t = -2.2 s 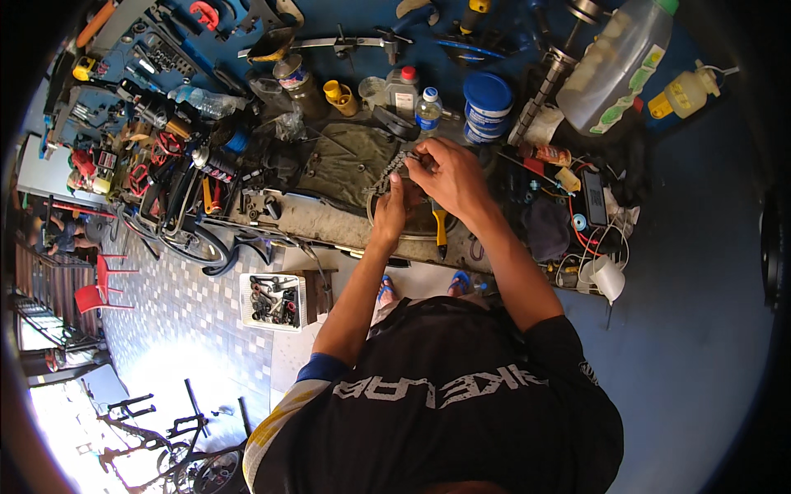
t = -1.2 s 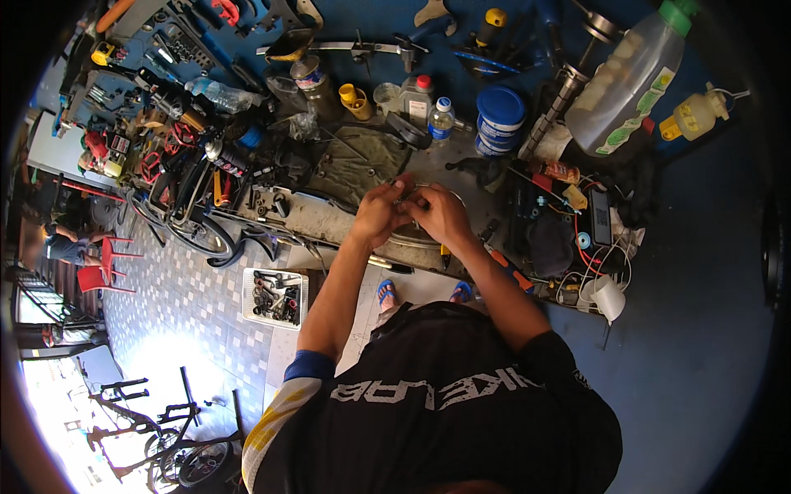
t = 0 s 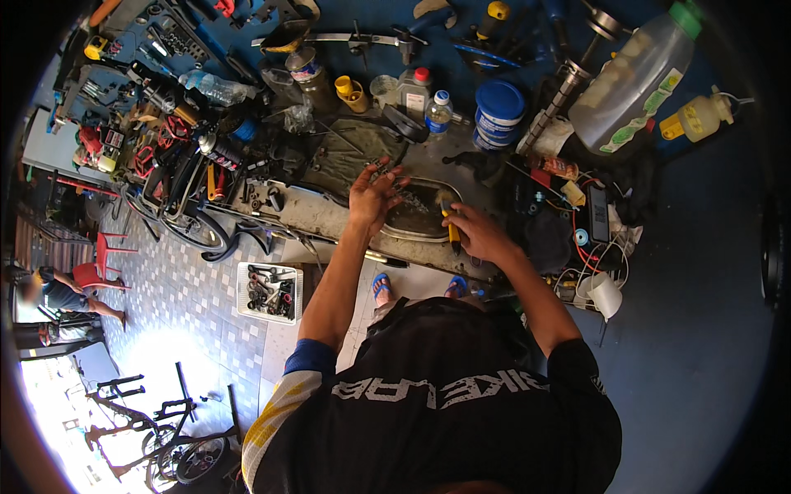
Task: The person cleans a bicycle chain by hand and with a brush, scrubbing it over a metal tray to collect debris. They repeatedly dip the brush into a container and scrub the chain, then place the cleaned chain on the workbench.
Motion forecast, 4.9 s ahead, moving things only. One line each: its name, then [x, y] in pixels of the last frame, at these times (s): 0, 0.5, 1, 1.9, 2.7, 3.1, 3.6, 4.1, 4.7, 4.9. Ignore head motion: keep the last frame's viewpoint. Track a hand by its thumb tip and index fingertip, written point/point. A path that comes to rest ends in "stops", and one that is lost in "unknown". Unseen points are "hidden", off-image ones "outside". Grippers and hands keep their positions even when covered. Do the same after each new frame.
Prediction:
yellow-handled brush: [451, 226] [448, 237] [448, 237] [449, 226] [418, 236] [442, 222] [463, 194] [455, 194] [448, 192] [454, 194]
left hand: [388, 169]/[389, 165] [389, 174]/[397, 172] [392, 182]/[401, 177] [399, 176]/[401, 177] [391, 174]/[395, 172] [385, 176]/[391, 174] [382, 180]/[396, 176] [393, 169]/[405, 166] stops
right hand: [460, 237]/[445, 225] [409, 197]/[415, 192] [403, 190]/[410, 186] [459, 231]/[444, 215] [421, 248]/[416, 228] [437, 226]/[437, 214] [441, 194]/[442, 193] [436, 181]/[435, 187] stops

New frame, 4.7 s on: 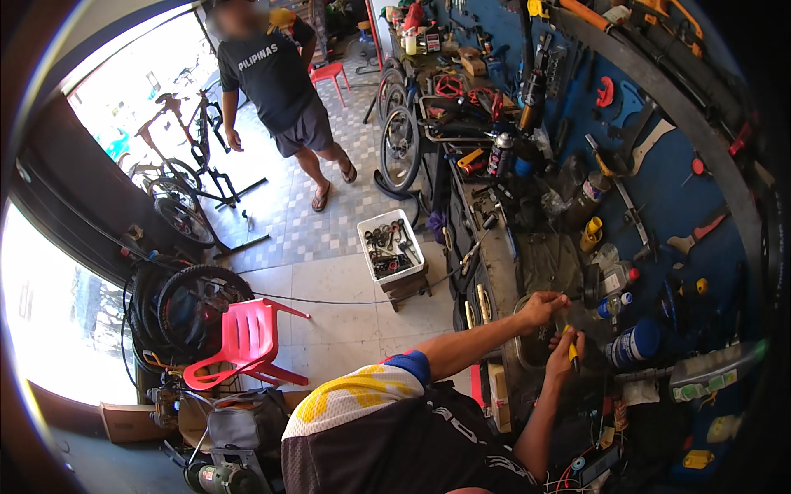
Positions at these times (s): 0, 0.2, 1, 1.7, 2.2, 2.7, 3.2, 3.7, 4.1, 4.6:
bicycle chain: [552, 320] [553, 316] [553, 307] [549, 304] [547, 302] [548, 315] [548, 311] [546, 311] [550, 307] [546, 321]
yellow-handled brush: [570, 345] [570, 350] [572, 344] [560, 348] [564, 337] [561, 355] [559, 359] [565, 342] [566, 341] [546, 362]
left hand: [563, 295]/[566, 304] [564, 289]/[566, 300] [562, 289]/[563, 304] [558, 287]/[563, 291] [556, 287]/[557, 295] [557, 310]/[558, 295] [554, 286]/[558, 297] [559, 283]/[561, 295] [561, 282]/[560, 299] [558, 303]/[561, 296]
right hand: [570, 329]/[562, 333] [568, 332]/[561, 335] [570, 326]/[563, 331] [556, 331]/[552, 334] [559, 324]/[556, 327] [555, 349]/[556, 345] [555, 347]/[556, 354] [563, 324]/[557, 330] [563, 324]/[556, 332] [539, 355]/[546, 355]

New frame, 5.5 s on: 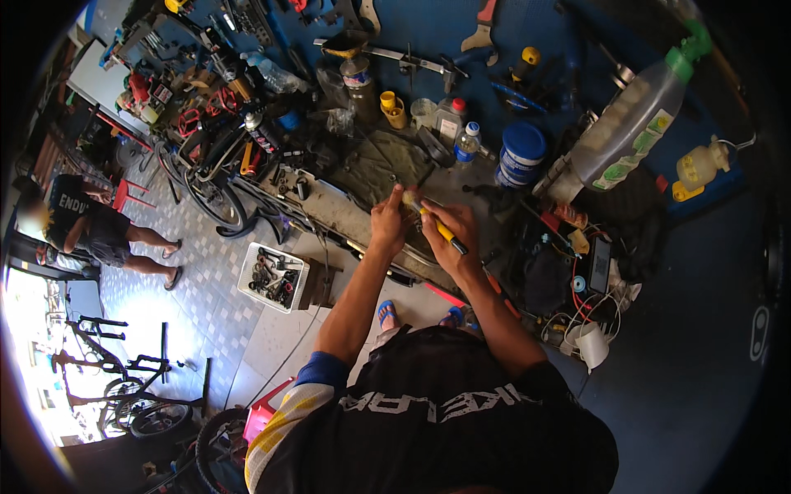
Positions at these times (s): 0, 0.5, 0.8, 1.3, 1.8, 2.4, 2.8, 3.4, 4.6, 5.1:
yellow-handled brush: [438, 226] [450, 242] [436, 220] [453, 232] [444, 232] [442, 222] [443, 225] [446, 231] [436, 219] [445, 240]
left hand: [397, 185]/[413, 188] [397, 178]/[411, 184] [418, 193]/[429, 196] [407, 180]/[415, 178] [399, 180]/[412, 182] [404, 177]/[419, 184] [405, 172]/[420, 184] [401, 178]/[412, 183] [403, 181]/[416, 179] [397, 174]/[409, 177]
right hand: [427, 225]/[428, 212] [441, 233]/[441, 223] [426, 216]/[431, 208] [444, 236]/[447, 225] [434, 232]/[431, 216] [429, 219]/[426, 204] [429, 219]/[427, 204] [431, 226]/[430, 212] [432, 222]/[428, 202] [436, 237]/[431, 220]

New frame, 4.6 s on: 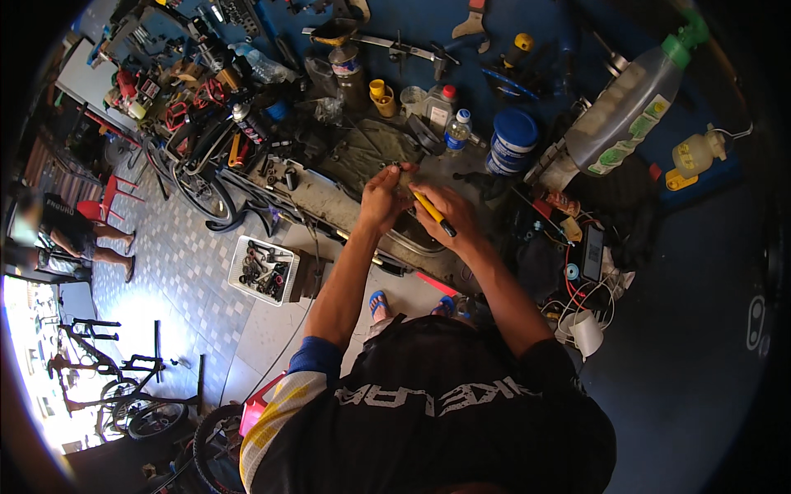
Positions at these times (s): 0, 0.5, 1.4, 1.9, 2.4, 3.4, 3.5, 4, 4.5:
bicycle chain: [404, 190] [401, 185] [407, 191] [409, 186] [407, 187] [418, 202] [416, 204] [409, 194] [406, 195]
yellow-handled brush: [428, 206] [437, 228] [432, 208] [434, 223] [437, 222] [434, 220] [437, 225] [433, 212] [431, 214]
right hand: [423, 209]/[419, 189] [427, 225]/[422, 208] [425, 212]/[425, 192] [424, 219]/[422, 201] [425, 217]/[423, 199] [424, 221]/[429, 212] [425, 223]/[429, 215] [421, 210]/[423, 197] [423, 214]/[423, 202]

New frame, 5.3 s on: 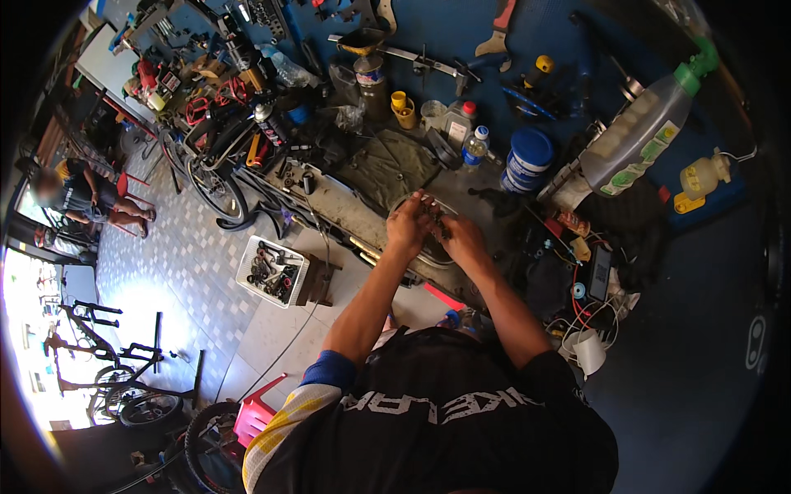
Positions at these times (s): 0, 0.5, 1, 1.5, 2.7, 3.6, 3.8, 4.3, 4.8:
bicycle chain: [431, 217] [423, 216] [419, 203] [428, 213] [426, 217] [429, 218] [426, 222] [421, 220] [419, 215]
yellow-handled brush: [441, 226] [444, 205] [451, 234] [466, 232] [448, 216] [464, 226] [443, 198] [437, 206] [437, 204]
left hand: [414, 194]/[424, 192] [404, 182]/[420, 188] [403, 180]/[418, 184] [400, 176]/[420, 184] [402, 184]/[417, 189] [404, 184]/[414, 179] [405, 183]/[412, 180] [400, 180]/[408, 178] [402, 173]/[411, 174]
right hand: [433, 231]/[441, 223] [431, 208]/[434, 192] [440, 234]/[441, 222] [456, 234]/[459, 224] [437, 218]/[440, 203] [457, 229]/[458, 219] [427, 197]/[428, 180] [423, 208]/[421, 192] [424, 205]/[423, 188]

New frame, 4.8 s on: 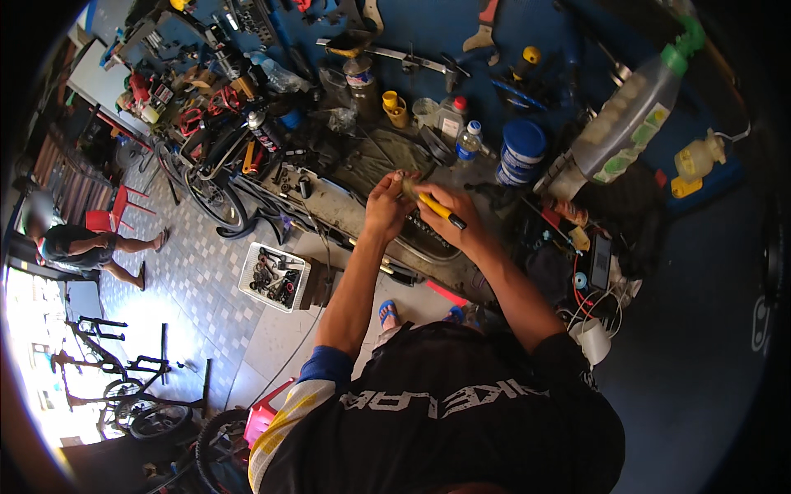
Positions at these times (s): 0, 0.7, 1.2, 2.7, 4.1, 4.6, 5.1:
bicycle chain: [417, 216] [404, 195] [406, 198] [413, 208] [406, 198] [423, 212] [435, 196]
yellow-handled brush: [434, 204] [436, 222] [434, 215] [437, 195] [445, 227] [434, 165] [472, 193]
left hand: [398, 175]/[406, 175] [390, 170]/[401, 171] [392, 173]/[401, 175] [393, 175]/[403, 169] [380, 160]/[397, 153] [414, 170]/[420, 163] [427, 190]/[446, 203]
right hand: [420, 205]/[419, 188] [423, 218]/[421, 202] [421, 212]/[425, 207] [425, 200]/[424, 180] [435, 223]/[434, 209] [411, 172]/[429, 177] [449, 185]/[456, 180]

